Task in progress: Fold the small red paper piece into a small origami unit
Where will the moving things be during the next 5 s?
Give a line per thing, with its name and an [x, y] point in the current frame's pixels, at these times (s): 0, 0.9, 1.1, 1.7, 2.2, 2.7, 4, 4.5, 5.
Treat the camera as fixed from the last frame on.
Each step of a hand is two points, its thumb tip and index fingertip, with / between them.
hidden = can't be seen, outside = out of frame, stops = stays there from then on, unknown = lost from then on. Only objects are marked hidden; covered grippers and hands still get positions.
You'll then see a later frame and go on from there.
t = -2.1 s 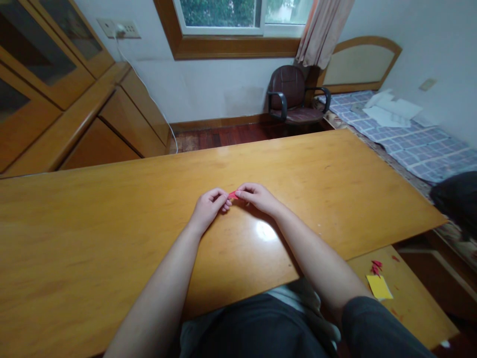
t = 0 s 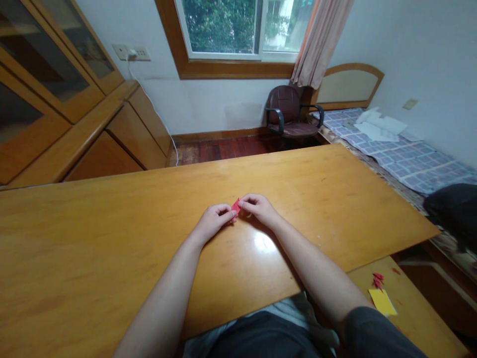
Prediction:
small folded red paper: [236, 207] [236, 217] [238, 211] [232, 197] stops
left hand: [236, 213]/[233, 221] [237, 212]/[236, 218] [239, 211]/[237, 216] [229, 202]/[228, 202] [231, 203]/[232, 202] [231, 203]/[228, 201] [232, 206]/[232, 206] [233, 204]/[226, 203] [234, 206]/[228, 204]
right hand: [239, 203]/[239, 207] [237, 207]/[239, 210] [239, 202]/[242, 205] [241, 198]/[241, 190] [236, 203]/[234, 200] stops

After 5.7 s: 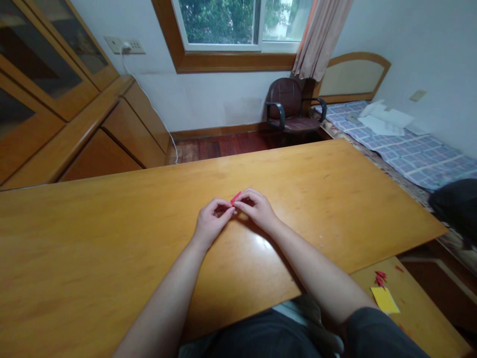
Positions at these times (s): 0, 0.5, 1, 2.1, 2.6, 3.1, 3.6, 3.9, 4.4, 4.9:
right hand: [235, 204]/[235, 204] [236, 203]/[237, 201] [237, 203]/[238, 201] [237, 202]/[240, 189] [238, 201]/[241, 190] [237, 202]/[240, 191] [237, 202]/[238, 192] [236, 202]/[238, 193] [236, 202]/[238, 192] [238, 199]/[242, 190]

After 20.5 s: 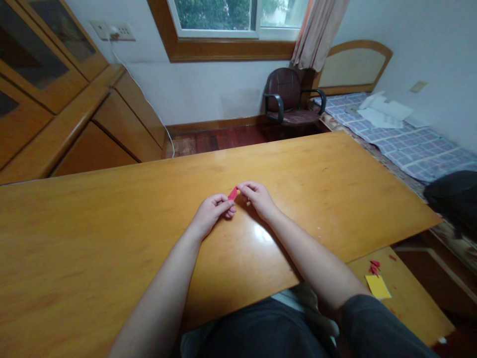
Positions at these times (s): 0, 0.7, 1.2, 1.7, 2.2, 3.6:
left hand: [235, 203]/[230, 208] [233, 197]/[232, 202] [234, 200]/[231, 202] [226, 195]/[225, 198] [230, 198]/[229, 199] [229, 199]/[230, 196]
right hand: [239, 186]/[237, 191] [235, 192]/[234, 199] [234, 194]/[234, 198] [231, 197]/[232, 200] [233, 196]/[234, 200] [236, 192]/[237, 198]

